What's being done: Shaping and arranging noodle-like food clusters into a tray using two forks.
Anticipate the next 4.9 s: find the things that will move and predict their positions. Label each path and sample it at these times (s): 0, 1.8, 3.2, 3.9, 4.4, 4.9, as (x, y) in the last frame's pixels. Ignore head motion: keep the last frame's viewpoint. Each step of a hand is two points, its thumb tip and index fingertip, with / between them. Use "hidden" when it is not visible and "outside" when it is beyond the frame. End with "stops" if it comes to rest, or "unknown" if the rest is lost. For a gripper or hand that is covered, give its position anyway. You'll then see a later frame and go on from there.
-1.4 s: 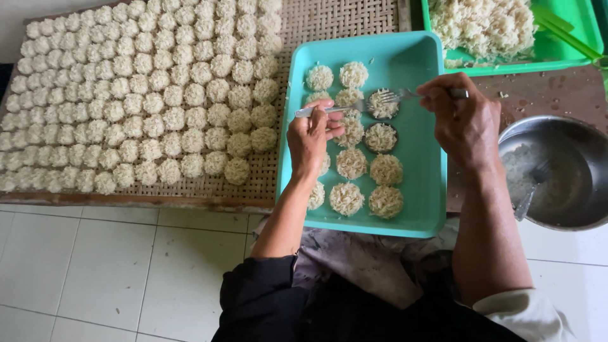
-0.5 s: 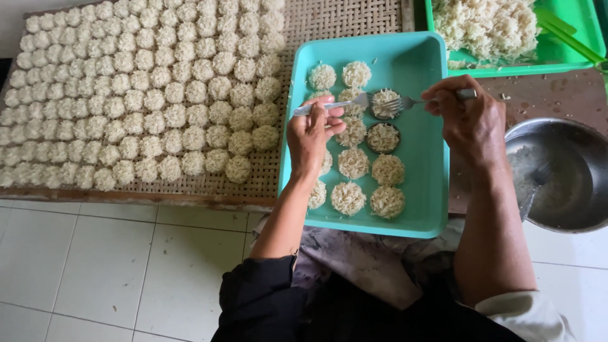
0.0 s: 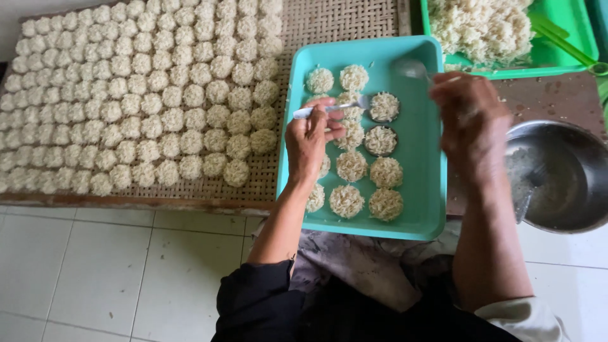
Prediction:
silver metal fork: (334, 107) (300, 113) (311, 108) (312, 109) (313, 109) (307, 107)
silver metal fork: (436, 83) (272, 118) (285, 109) stops
green plastic spatula: (564, 45) (564, 45) (543, 23) (527, 2) hidden hidden
left hand: (323, 108)/(334, 100) (265, 115)/(277, 111) (281, 109)/(293, 109) stops

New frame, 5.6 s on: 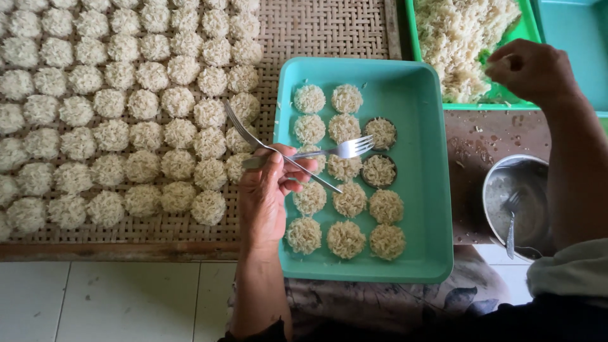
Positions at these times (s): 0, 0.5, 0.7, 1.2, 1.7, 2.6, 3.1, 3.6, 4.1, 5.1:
small clump of sticky rice: (496, 68) (392, 124) (379, 133) (373, 128) stops
small clump of sticky rice: hidden hidden hidden hidden hidden (483, 51) (489, 66) (502, 57) (372, 168) (367, 163)
right hand: (496, 71)/(495, 64) (401, 125)/(389, 117) (387, 131)/(375, 127) (396, 121)/(390, 125) (465, 48)/(474, 29) (481, 51)/(488, 43) (488, 68)/(494, 60) (511, 53)/(504, 48) (395, 165)/(376, 166) (395, 158)/(387, 154)

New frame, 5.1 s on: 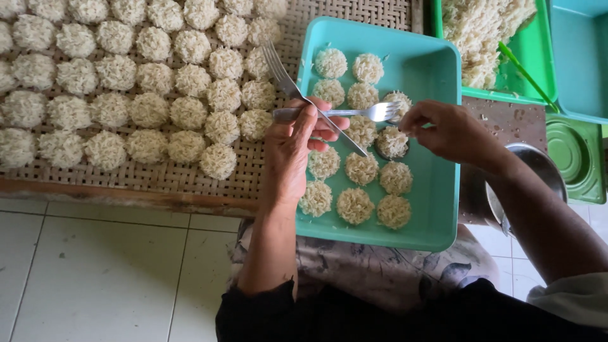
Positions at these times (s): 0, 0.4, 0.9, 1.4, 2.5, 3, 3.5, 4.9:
silver metal fork: (336, 113) (342, 115) (361, 104) (347, 109) (364, 125) (363, 124) (355, 116) (352, 127)
silver metal fork: (311, 103) (319, 107) (329, 107) (488, 100) (474, 117) (462, 118) (464, 114) (455, 116)
left hand: (310, 107)/(325, 109) (316, 108)/(333, 110) (341, 108)/(356, 104) (340, 112)/(346, 101) (358, 126)/(364, 120) (360, 125)/(362, 118) (339, 117)/(345, 110) (332, 125)/(339, 122)
right hand: (413, 135)/(406, 130) (403, 136)/(403, 136) (382, 146)/(377, 127) (542, 102)/(537, 96) (489, 115)/(497, 105) (485, 113)/(495, 102) (492, 111)/(500, 99) (480, 114)/(487, 104)

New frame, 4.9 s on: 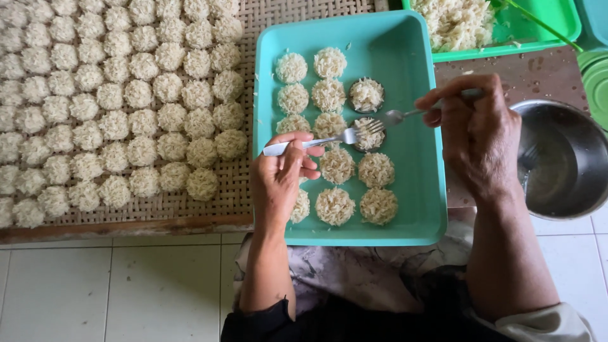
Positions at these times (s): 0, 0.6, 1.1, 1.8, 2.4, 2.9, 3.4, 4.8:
silver metal fork: (323, 141) (315, 140) (315, 141) (311, 140) (316, 137) (310, 141) stops
silver metal fork: (427, 108) (426, 112) (422, 117) (399, 128) (406, 119) (397, 111) (404, 120) (419, 122)
right hand: (457, 99)/(458, 89) (455, 99)/(455, 92) (445, 106)/(447, 101) (420, 119)/(425, 111) (433, 106)/(435, 98) (416, 101)/(422, 97) (421, 112)/(426, 107) (450, 110)/(450, 100)

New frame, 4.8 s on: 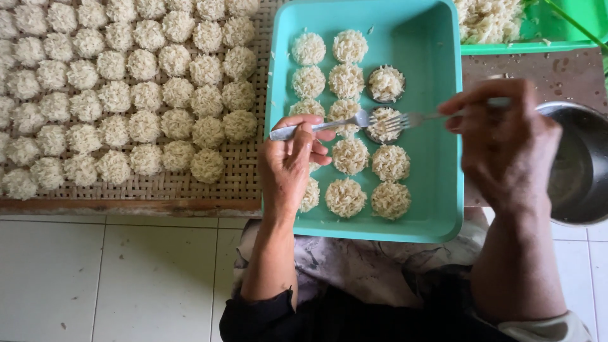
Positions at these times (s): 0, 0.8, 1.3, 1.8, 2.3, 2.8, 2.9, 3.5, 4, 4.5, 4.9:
silver metal fork: (328, 125) (336, 127) (328, 125) (332, 129) (333, 130) (330, 127) (332, 127) (340, 130) (335, 129) (330, 124) (328, 125)
silver metal fork: (445, 115) (440, 116) (452, 106) (438, 109) (430, 123) (463, 108) (453, 107) (455, 111) (462, 101) (444, 108) (430, 111)
left hand: (311, 127)/(321, 120) (323, 132)/(331, 122) (315, 129)/(325, 120) (316, 132)/(325, 125) (319, 132)/(328, 125) (316, 131)/(326, 124) (318, 130)/(327, 124) (330, 132)/(339, 125) (327, 133)/(334, 124) (315, 128)/(323, 119) (314, 129)/(322, 121)
right hand: (480, 105)/(483, 94) (473, 108)/(471, 98) (476, 100)/(482, 93) (457, 99)/(464, 95) (450, 117)/(455, 107) (485, 102)/(494, 92) (481, 104)/(486, 91) (476, 106)/(486, 98) (491, 95)/(494, 89) (471, 102)/(475, 94) (462, 103)/(465, 94)

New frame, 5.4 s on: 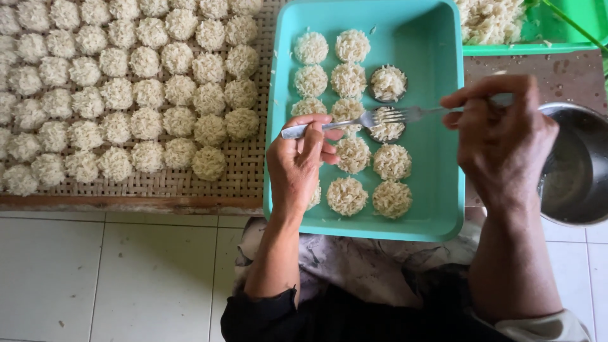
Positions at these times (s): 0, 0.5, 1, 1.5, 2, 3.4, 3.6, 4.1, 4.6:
silver metal fork: (337, 124) (337, 125) (323, 120) (324, 120) (324, 83) (354, 78) (354, 78) (350, 82) (348, 80)
silver metal fork: (446, 108) (443, 111) (435, 114) (456, 107) (451, 59) (457, 70) (455, 67) (446, 66) (451, 71)
left hand: (320, 127)/(329, 121) (319, 129)/(327, 120) (308, 124)/(317, 116) (307, 123)/(315, 115) (310, 85)/(319, 75) (340, 75)/(350, 72) (341, 78)/(351, 74) (334, 82)/(343, 77) (328, 80)/(338, 73)
right hand: (483, 99)/(483, 91) (481, 105)/(482, 90) (465, 109)/(470, 93) (492, 98)/(492, 87) (484, 50)/(485, 47) (485, 60)/(481, 57) (481, 57)/(474, 57) (470, 59)/(464, 55) (476, 62)/(472, 59)

